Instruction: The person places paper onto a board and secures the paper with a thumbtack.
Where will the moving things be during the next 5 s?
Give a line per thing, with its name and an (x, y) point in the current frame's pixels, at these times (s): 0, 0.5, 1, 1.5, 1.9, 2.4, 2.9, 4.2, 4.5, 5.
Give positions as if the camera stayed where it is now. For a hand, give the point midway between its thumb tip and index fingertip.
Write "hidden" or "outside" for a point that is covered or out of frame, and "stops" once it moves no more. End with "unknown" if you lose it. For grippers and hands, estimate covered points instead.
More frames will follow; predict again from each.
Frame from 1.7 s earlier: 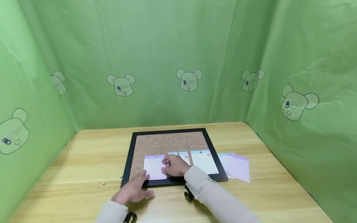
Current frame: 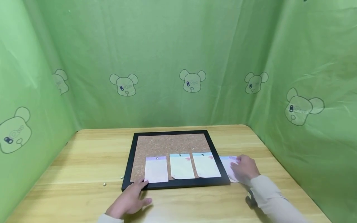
purple note paper: (235, 168) (247, 174) (250, 174) (250, 173) (252, 173) (253, 172) (252, 171) (245, 158) (241, 154) (231, 150)
right hand: (242, 160) (254, 168) (257, 172) (258, 172) (260, 173) (261, 172) (264, 169) (258, 157) (254, 156) (245, 154)

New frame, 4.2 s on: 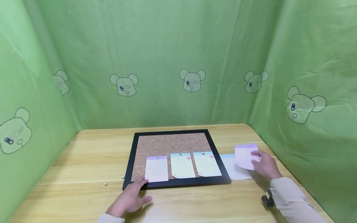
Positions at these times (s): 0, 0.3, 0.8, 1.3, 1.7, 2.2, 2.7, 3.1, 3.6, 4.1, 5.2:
purple note paper: (246, 157) (241, 154) (231, 149) (226, 147) (222, 145) (216, 142) (213, 141) (210, 140) (208, 140) (204, 139) (201, 141)
right hand: (259, 156) (255, 155) (246, 153) (240, 150) (237, 148) (231, 146) (227, 144) (225, 143) (222, 142) (218, 141) (216, 143)

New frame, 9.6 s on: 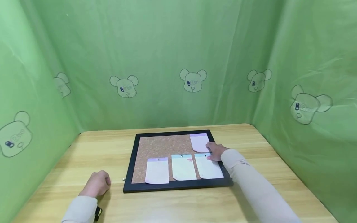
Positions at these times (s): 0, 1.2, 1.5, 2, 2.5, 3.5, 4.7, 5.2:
silver thumbtack: (108, 185) (117, 171) (124, 166) (139, 159) (150, 153) (173, 144) hidden hidden
left hand: (119, 184) (127, 172) (135, 167) (148, 160) (160, 155) (183, 146) (199, 141) (201, 141)

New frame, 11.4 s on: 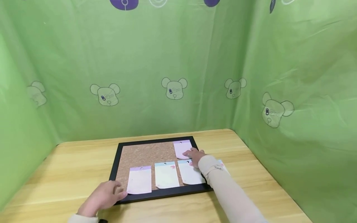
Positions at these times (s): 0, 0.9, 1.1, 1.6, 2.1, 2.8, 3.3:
blue-topped note paper: (223, 166) hidden hidden (217, 173) (218, 171) (221, 169) (217, 157)
left hand: (135, 190) (135, 199) (133, 198) stops
right hand: (195, 158) (199, 159) (201, 158) (225, 163) (229, 168) (235, 160) (230, 154)

